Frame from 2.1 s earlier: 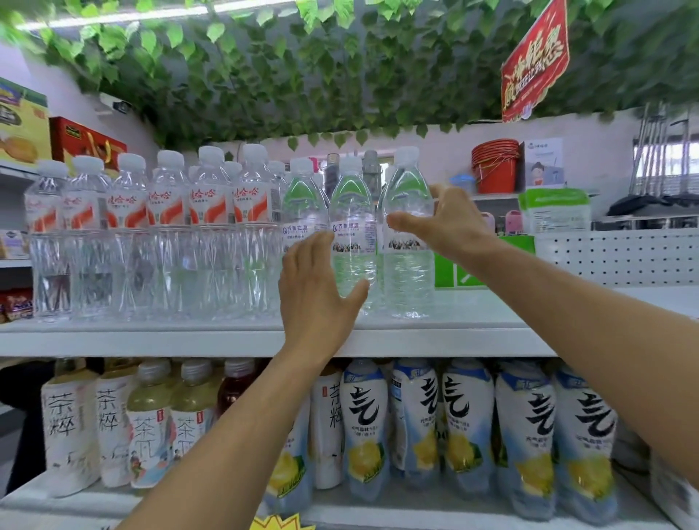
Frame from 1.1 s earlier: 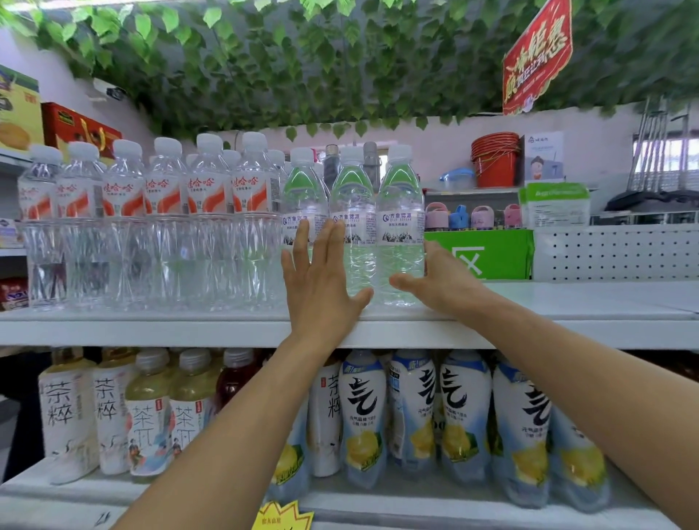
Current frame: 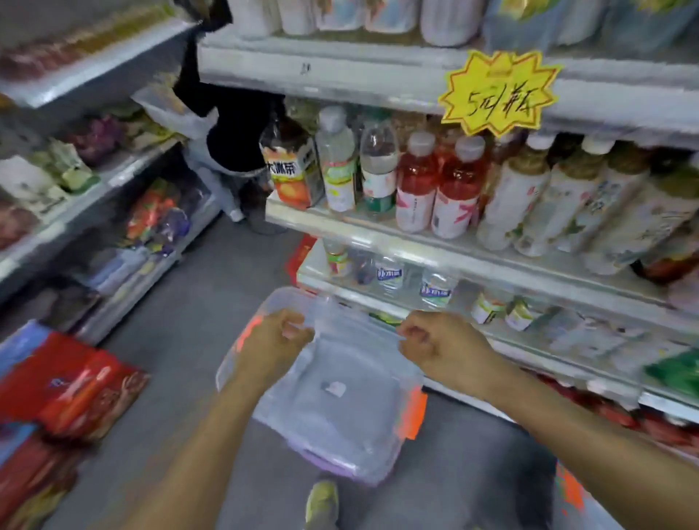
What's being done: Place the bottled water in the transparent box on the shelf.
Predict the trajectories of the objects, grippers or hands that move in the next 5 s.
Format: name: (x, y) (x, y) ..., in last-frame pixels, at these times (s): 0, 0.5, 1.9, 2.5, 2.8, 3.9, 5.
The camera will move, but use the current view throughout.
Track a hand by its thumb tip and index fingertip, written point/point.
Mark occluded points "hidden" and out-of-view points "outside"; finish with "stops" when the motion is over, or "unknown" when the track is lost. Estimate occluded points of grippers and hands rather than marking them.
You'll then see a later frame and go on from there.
clear water bottle with white label: hidden (297, 355) (574, 493) (588, 491) (590, 494) outside hidden
clear water bottle with white label: hidden hidden (671, 518) (671, 518) (667, 522) outside hidden
left hand: (309, 334)/(303, 327) (306, 375)/(286, 350) (597, 510)/(572, 477) (616, 507)/(578, 470) (621, 515)/(584, 470) outside unknown
right hand: (402, 343)/(400, 342) (349, 408)/(351, 413) outside outside outside outside unknown

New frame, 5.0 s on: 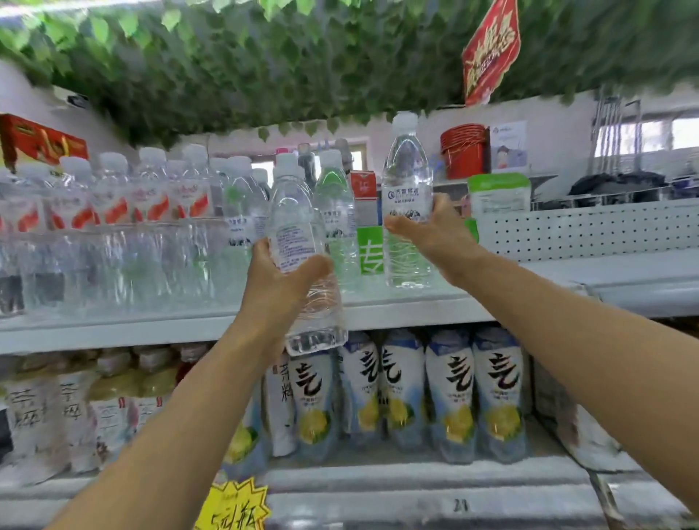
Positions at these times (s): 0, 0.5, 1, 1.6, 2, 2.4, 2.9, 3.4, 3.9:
clear water bottle with white label: (303, 255) (314, 243) (313, 241) (362, 205) (377, 214) (379, 216) (378, 212) (372, 216) (371, 219)
clear water bottle with white label: (407, 202) (390, 220) (379, 224) hidden hidden hidden hidden hidden hidden
left hand: (331, 257)/(297, 232) (341, 249)/(307, 228) (343, 252)/(309, 228) (394, 249)/(341, 193) (381, 282)/(360, 242) (355, 252)/(339, 224) (352, 157)/(321, 132) (335, 151)/(334, 157) (342, 159)/(330, 145)
right hand: (380, 219)/(409, 202) (372, 251)/(394, 225) (362, 251)/(391, 226) (349, 196)/(359, 183) (374, 208)/(371, 195) (367, 251)/(396, 226) (366, 260)/(400, 220) (363, 261)/(394, 227) (366, 264)/(396, 227)

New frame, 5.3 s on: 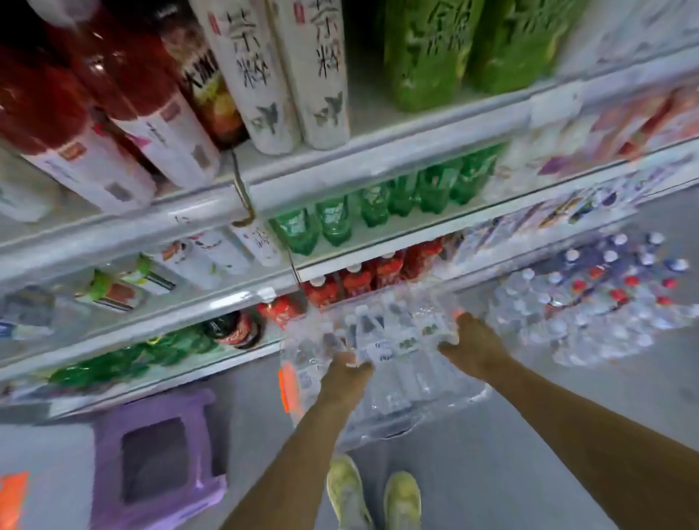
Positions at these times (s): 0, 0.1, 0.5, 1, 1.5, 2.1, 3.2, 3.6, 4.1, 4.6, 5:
clear water bottle with white label: (377, 352) (377, 352) (379, 355) (357, 354) (131, 370) hidden hidden hidden hidden hidden hidden
left hand: (372, 365)/(358, 359) (381, 360)/(356, 355) (392, 356)/(363, 350) (358, 349)/(365, 348) (139, 333)/(191, 261) unknown
right hand: (440, 344)/(459, 325) (434, 342)/(462, 320) (421, 350)/(451, 323) (436, 324)/(411, 319) (288, 347)/(288, 315) unknown

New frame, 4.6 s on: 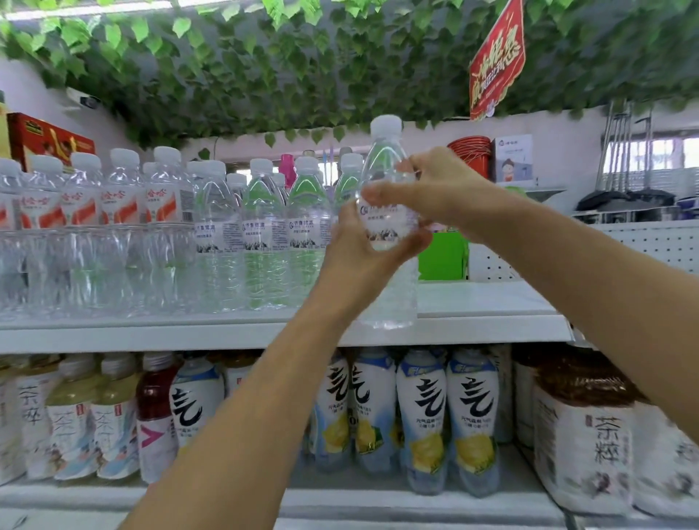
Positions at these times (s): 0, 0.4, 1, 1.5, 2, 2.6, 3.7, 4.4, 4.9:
clear water bottle with white label: (388, 222) (400, 229) stops
left hand: (432, 227)/(372, 198) (353, 254)/(326, 225) (368, 232)/(329, 164) (372, 235)/(347, 167) (372, 238)/(349, 178) outside/(546, 480) outside outside outside
right hand: (361, 192)/(379, 198) (369, 209)/(408, 183) (381, 274)/(412, 238) (383, 272)/(414, 238) (391, 274)/(426, 234) (626, 519)/(608, 479) outside outside outside

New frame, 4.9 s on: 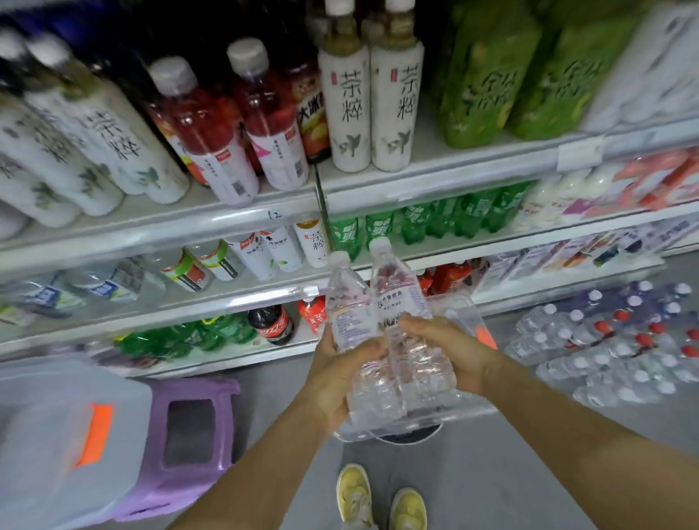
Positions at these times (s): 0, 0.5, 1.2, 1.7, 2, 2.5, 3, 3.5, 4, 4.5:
clear water bottle with white label: (359, 341) (212, 175) hidden hidden hidden hidden hidden hidden hidden hidden
clear water bottle with white label: (408, 322) (355, 155) hidden hidden hidden hidden hidden hidden hidden hidden
left hand: (394, 354)/(370, 321) (299, 215)/(235, 135) unknown
right hand: (394, 324)/(396, 315) (292, 191)/(330, 146) unknown

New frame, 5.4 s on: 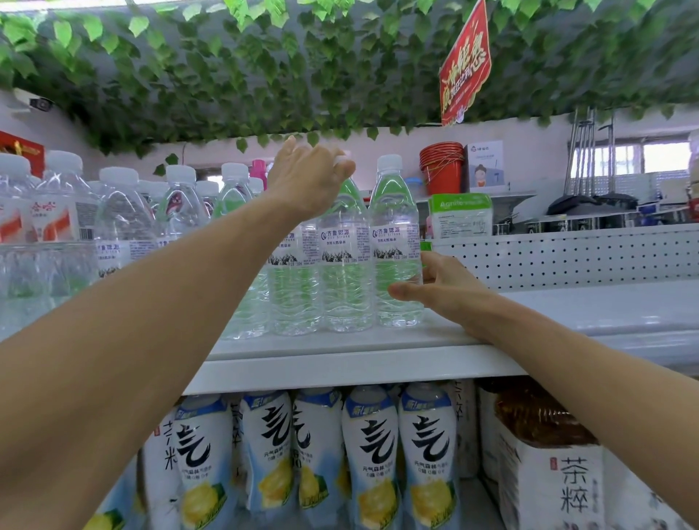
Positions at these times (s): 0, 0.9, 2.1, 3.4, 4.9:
clear water bottle with white label: (394, 243) (394, 242) (427, 262) hidden hidden
left hand: (345, 157)/(339, 166) (354, 227)/(330, 163) (427, 382)/(408, 350) outside outside
right hand: (383, 287)/(392, 270) (376, 297)/(397, 257) (510, 358)/(510, 351) outside outside

